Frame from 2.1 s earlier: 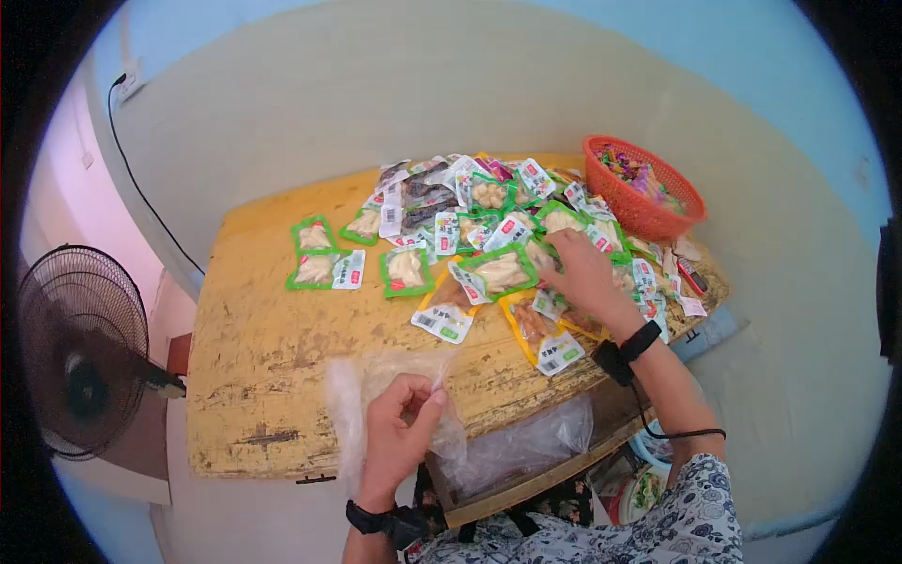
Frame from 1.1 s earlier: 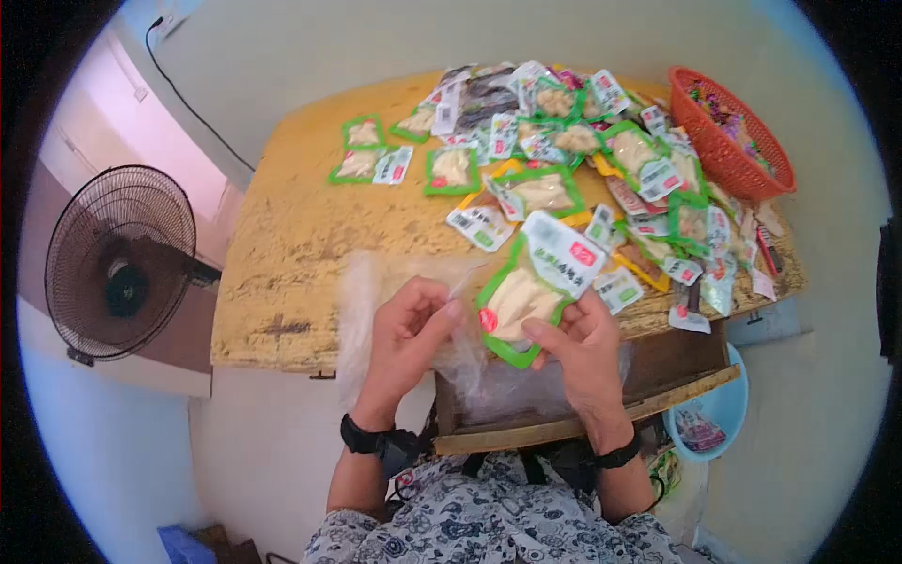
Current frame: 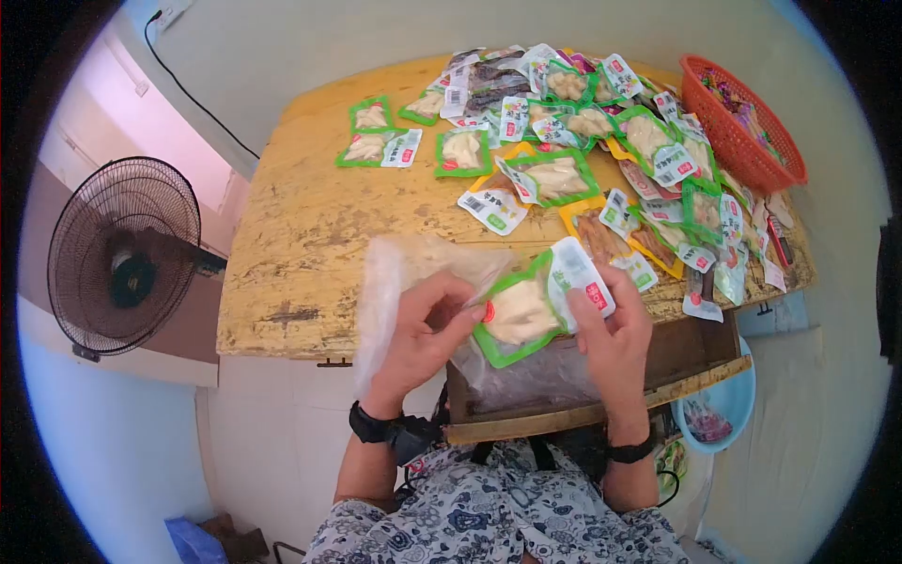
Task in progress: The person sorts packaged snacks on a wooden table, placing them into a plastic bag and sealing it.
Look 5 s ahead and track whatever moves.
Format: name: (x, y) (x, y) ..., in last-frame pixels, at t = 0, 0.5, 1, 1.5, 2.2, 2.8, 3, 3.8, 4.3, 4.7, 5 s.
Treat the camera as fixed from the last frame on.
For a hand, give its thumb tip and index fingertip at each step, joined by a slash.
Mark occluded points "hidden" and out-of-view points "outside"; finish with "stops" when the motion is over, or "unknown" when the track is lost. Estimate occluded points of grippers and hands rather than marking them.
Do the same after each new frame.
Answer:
clear plastic bag: (423, 296) (420, 302) (476, 302) (473, 304) (466, 303) (433, 303) (445, 289) (421, 245) (462, 257) (448, 268) (470, 283)
green and white snack packet: (540, 303) (580, 310) (625, 304) (555, 331) (479, 301) (478, 307) (459, 310) (404, 292) (448, 284) (445, 290) (456, 302)
left hand: (480, 315)/(474, 308) (489, 307)/(481, 303) (519, 298)/(514, 300) (521, 300)/(518, 299) (496, 332)/(501, 334) (415, 324)/(436, 330) (392, 267)/(409, 280) (279, 222)/(327, 190) (365, 256)/(335, 217) (395, 267)/(380, 214) (411, 277)/(427, 228)
right hand: (569, 297)/(580, 274) (623, 314)/(624, 309) (646, 326)/(655, 324) (575, 354)/(582, 343) (516, 338)/(511, 317) (537, 310)/(553, 305) (514, 290)/(520, 289) (507, 184)/(492, 165) (524, 261)/(532, 251) (500, 267)/(491, 243) (521, 282)/(509, 257)

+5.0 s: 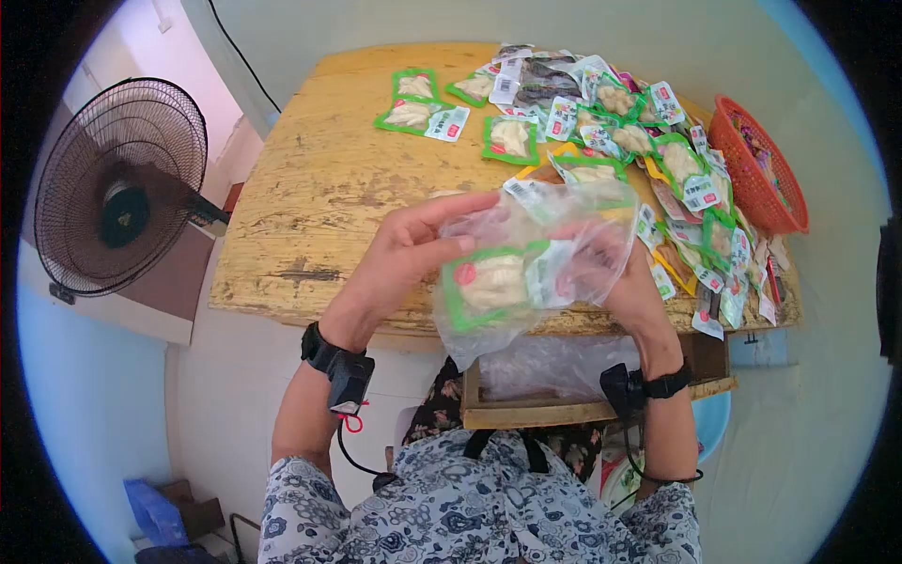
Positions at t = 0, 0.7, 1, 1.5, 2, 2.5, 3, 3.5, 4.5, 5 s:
clear plastic bag: (524, 265) (505, 244) (517, 237) (517, 237) (517, 237) (517, 237) (517, 237) (517, 237) (574, 270) (552, 263)
green and white snack packet: (507, 282) (482, 279) (491, 284) stops
green and white snack packet: (589, 176) (589, 176) (589, 176) (589, 176) (614, 171) (617, 287) (595, 318) (621, 362) (615, 304) (561, 250)
left hand: (474, 248)/(493, 203) (445, 216)/(450, 152) (398, 212)/(374, 157) (450, 265)/(445, 240) (431, 266)/(420, 233) (511, 275)/(496, 207) (594, 341)/(552, 225) (630, 382)/(614, 275) (621, 358)/(643, 342) (629, 373)/(652, 358)
right hand: (568, 273)/(559, 247) (555, 283)/(547, 261) (611, 312)/(605, 297) (636, 220)/(634, 211) (604, 173)/(607, 172) (698, 331)/(701, 331) (674, 349)/(707, 317) (644, 395)/(661, 376) (650, 330)/(661, 306) (599, 296)/(604, 259)

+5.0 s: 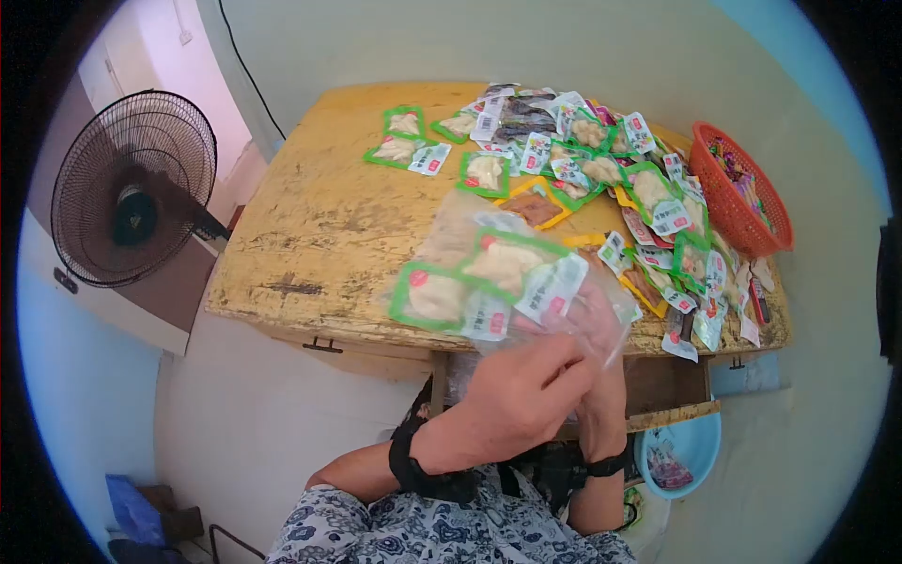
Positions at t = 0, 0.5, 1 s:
clear plastic bag: (500, 279) (512, 293) (534, 302)
green and white snack packet: (450, 303) (450, 303) (485, 307)
green and white snack packet: (521, 274) (488, 262) (495, 253)
left hand: (575, 384)/(596, 367) (529, 370)/(536, 348) (473, 303)/(481, 280)
right hand: (548, 312)/(557, 278) (526, 299)/(545, 256) (543, 335)/(538, 287)

